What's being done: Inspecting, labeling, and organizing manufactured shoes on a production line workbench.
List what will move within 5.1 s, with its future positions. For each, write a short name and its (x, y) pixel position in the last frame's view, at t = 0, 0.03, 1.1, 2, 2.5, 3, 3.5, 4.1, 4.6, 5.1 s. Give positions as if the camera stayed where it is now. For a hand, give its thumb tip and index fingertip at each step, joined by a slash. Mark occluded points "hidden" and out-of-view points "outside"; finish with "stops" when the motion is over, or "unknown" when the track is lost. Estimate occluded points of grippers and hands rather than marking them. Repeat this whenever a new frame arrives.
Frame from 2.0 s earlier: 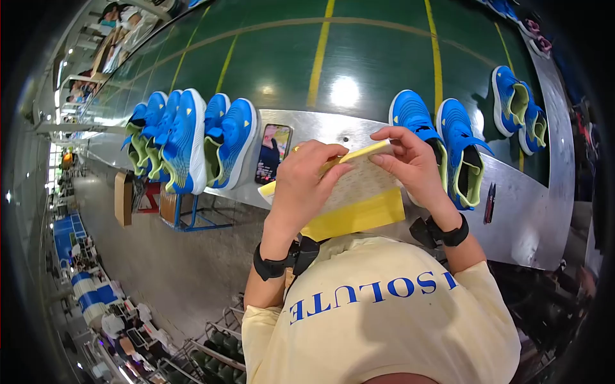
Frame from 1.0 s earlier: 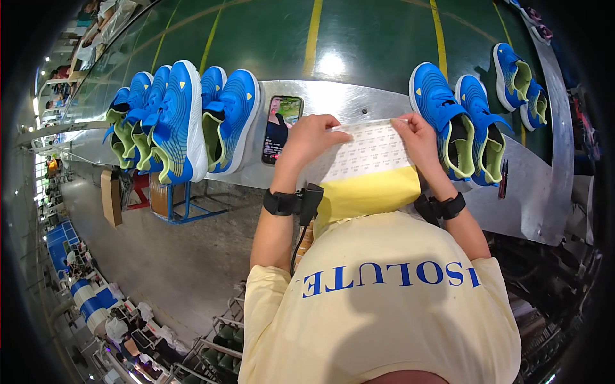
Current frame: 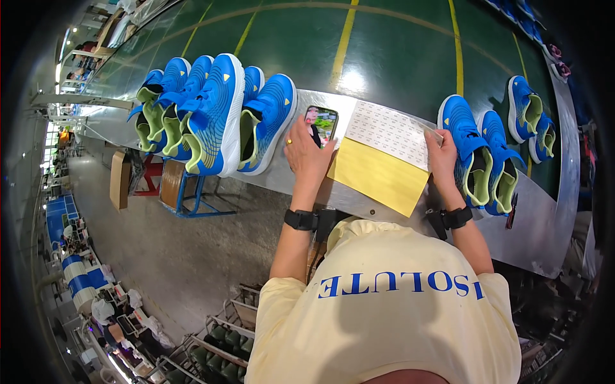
white label sheet with yellow backing: (382, 156) (382, 156) (357, 142) (352, 134) stops
smartphone: (319, 129) (319, 128) (343, 118) (340, 123) (336, 119) stops
blue sneaker with green lining: (466, 146) (466, 146) (466, 146) (466, 146) (466, 146) (466, 146) (461, 146) (455, 140) (459, 144) (462, 144)
small white sticker: hidden hidden hidden hidden (394, 94) (473, 178) (474, 173) hidden hidden hidden
left hand: (331, 139)/(304, 117) (332, 143)/(301, 118) (360, 140)/(320, 112) (354, 152)/(316, 119) (350, 150)/(314, 116) (445, 162)/(426, 136) (461, 171)/(442, 130) (445, 170)/(433, 131) (465, 163)/(469, 137) (476, 152)/(466, 138)
right hand: (426, 133)/(429, 134) (426, 133)/(429, 134) (385, 102)/(382, 96) (390, 103)/(388, 102) (401, 96)/(401, 93) (476, 178)/(478, 177) (478, 176)/(477, 172) (457, 185)/(457, 184) (474, 176)/(475, 174) (469, 177)/(466, 174)

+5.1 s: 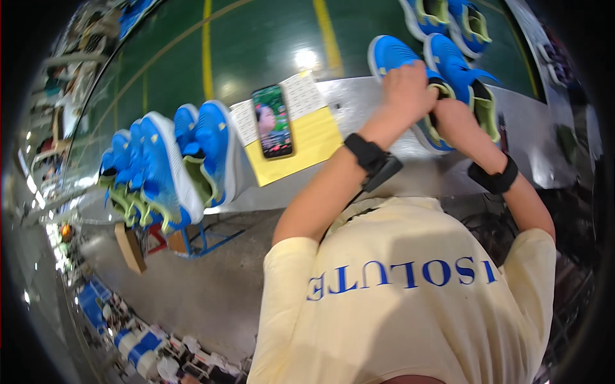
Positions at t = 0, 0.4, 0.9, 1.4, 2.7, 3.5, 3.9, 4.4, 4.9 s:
blue sneaker with green lining: (411, 86) (404, 86) (405, 84) (400, 81) (396, 91) (401, 97) (392, 88) (384, 98) (397, 90)
blue sneaker with green lining: (461, 82) (461, 82) (461, 82) (461, 82) (461, 82) (457, 89) (433, 103) (431, 102) (438, 101)
left hand: (431, 88)/(415, 76) (402, 106)/(395, 82) (397, 115)/(392, 89) (397, 117)/(395, 89) (414, 103)/(398, 77) (408, 88)/(400, 63) (403, 91)/(390, 60) (426, 176)/(423, 142) (424, 164)/(417, 140)
right hand: (438, 116)/(433, 114) (424, 127)/(425, 126) (422, 129)/(421, 130) (423, 134)/(421, 132) (426, 115)/(421, 105) (483, 104)/(484, 91) (446, 136)/(458, 112) (436, 139)/(446, 121) (437, 139)/(447, 120)

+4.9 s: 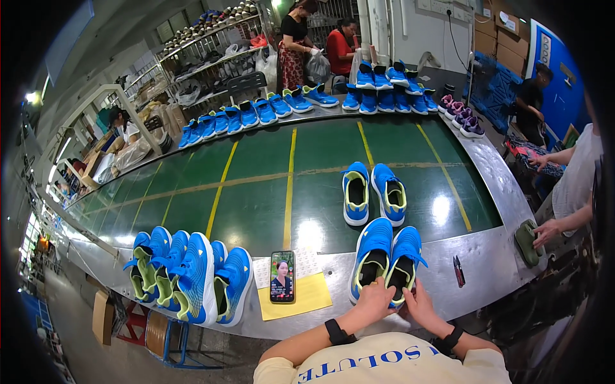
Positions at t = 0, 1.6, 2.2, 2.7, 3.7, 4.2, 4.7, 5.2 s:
blue sneaker with green lining: (372, 259) (105, 305) (170, 299) (395, 233) (410, 256) (408, 261) (432, 258) (462, 224)
blue sneaker with green lining: (404, 263) (109, 282) (116, 229) (398, 267) (413, 295) (410, 296) (435, 288) (454, 258)
blue sneaker with green lining: (356, 193) (356, 193) (356, 193) (356, 193) (327, 191) (322, 199) (319, 205) (314, 212)
blue sneaker with green lining: (389, 193) (389, 193) (389, 193) (389, 193) (354, 196) (348, 202) (347, 208) (345, 214)
left hand: (394, 311)/(388, 294) (120, 298)/(112, 298) (118, 284)/(108, 265) (354, 301)/(354, 286) (356, 229)/(344, 199) (353, 231)/(341, 220) (345, 236)/(333, 219) (347, 243)/(335, 229)
right hand: (405, 291)/(413, 276) (361, 303)/(356, 299) (357, 305)/(353, 302) (405, 271)/(400, 253) (409, 310)/(397, 297) (408, 312)/(395, 299) (406, 293)/(397, 287) (448, 246)/(440, 238)

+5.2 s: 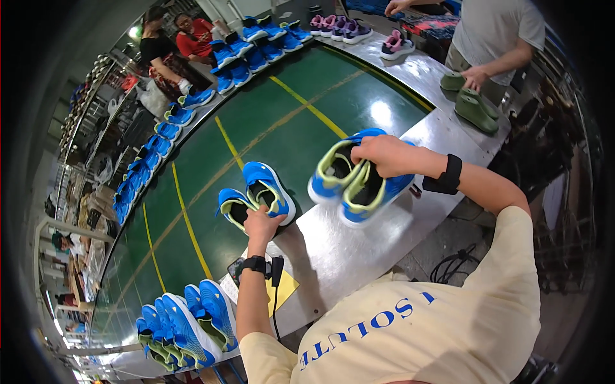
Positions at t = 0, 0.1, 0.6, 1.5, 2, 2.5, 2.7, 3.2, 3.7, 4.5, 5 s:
blue sneaker with green lining: (344, 163) (337, 137) (308, 79) (312, 72) hidden hidden hidden hidden hidden hidden hidden
blue sneaker with green lining: (377, 190) (361, 177) (327, 116) (287, 89) hidden hidden hidden hidden hidden hidden hidden
blue sneaker with green lining: (237, 210) (238, 211) (236, 213) (294, 226) (307, 246) (309, 238) (306, 242) (312, 245) stops
blue sneaker with green lining: (268, 192) (269, 193) (267, 196) (332, 207) (336, 224) (333, 212) (333, 212) (335, 212) (338, 214) stops
left hand: (285, 216)/(268, 210) (286, 219)/(269, 213) (288, 228)/(271, 223) (357, 242)/(335, 234) (311, 246)/(285, 239) (292, 206)/(289, 212) (276, 208)/(279, 212) (376, 253)/(372, 247) (369, 236)/(360, 216) (326, 188)/(320, 191) (311, 264)/(300, 254)
right hand: (376, 169)/(362, 167) (366, 157)/(351, 150) (328, 99)/(325, 85) (335, 212)/(328, 185) (341, 235)/(329, 217) (339, 279)/(340, 268) (338, 262)/(336, 252) (344, 204)/(352, 200) (318, 188)/(310, 181) (361, 230)/(354, 204) (300, 199)/(287, 191)

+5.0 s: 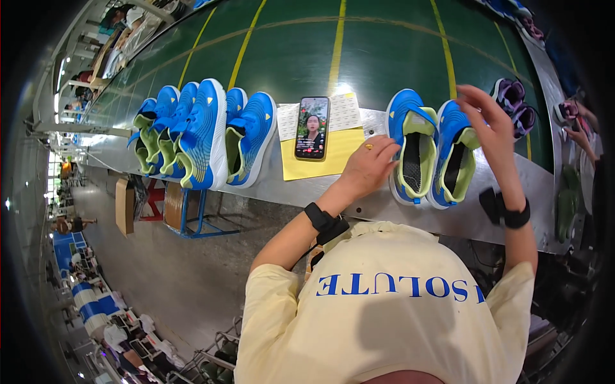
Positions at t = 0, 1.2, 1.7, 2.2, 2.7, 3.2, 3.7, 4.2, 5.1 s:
red and black thread snips: (507, 191) (507, 191) (507, 191) (507, 191) (507, 191) (507, 191) (506, 192) (506, 187) (424, 177)
left hand: (397, 165)/(400, 148) (385, 152)/(375, 132) (394, 144)/(380, 133) (395, 160)/(386, 139) (393, 160)/(384, 139) (395, 162)/(383, 139) (410, 175)/(412, 174) (404, 179)/(402, 177) (405, 177)/(402, 178)
right hand: (463, 110)/(457, 92) (359, 78)/(361, 78) (438, 158)/(440, 156) (410, 165)/(410, 163) (402, 167)/(405, 167) (406, 162)/(406, 155) (507, 183)/(516, 181) (505, 179)/(509, 185) (429, 185)/(436, 170)

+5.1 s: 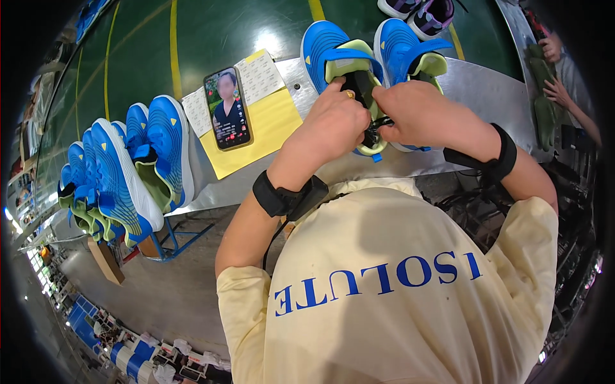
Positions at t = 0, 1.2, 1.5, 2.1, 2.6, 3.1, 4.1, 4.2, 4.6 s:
blue sneaker with green lining: (344, 84) (344, 87) (347, 86) (347, 86) (348, 84) (334, 76) (58, 200) (58, 201) (50, 209)
blue sneaker with green lining: (410, 67) (410, 67) (410, 67) (407, 78) (400, 70) (390, 94) (86, 191) (85, 192) (77, 203)
red and black thread snips: (380, 123) (375, 117) (464, 78) (460, 103) (460, 103) (460, 103) (460, 103) (460, 103) hidden
left hand: (355, 127)/(352, 130) (359, 127)/(362, 126) (327, 151)/(327, 149) (327, 156)/(329, 141) (331, 125)/(338, 113) (371, 121)/(357, 106) (81, 220)/(73, 216) (80, 221)/(72, 216) (66, 253)/(53, 253)
right hand: (387, 130)/(392, 109) (390, 133)/(389, 114) (465, 92)/(472, 86) (376, 163)/(380, 136) (380, 145)/(381, 123) (380, 154)/(375, 134) (393, 95)/(387, 86) (393, 86)/(388, 75) (348, 5)/outside

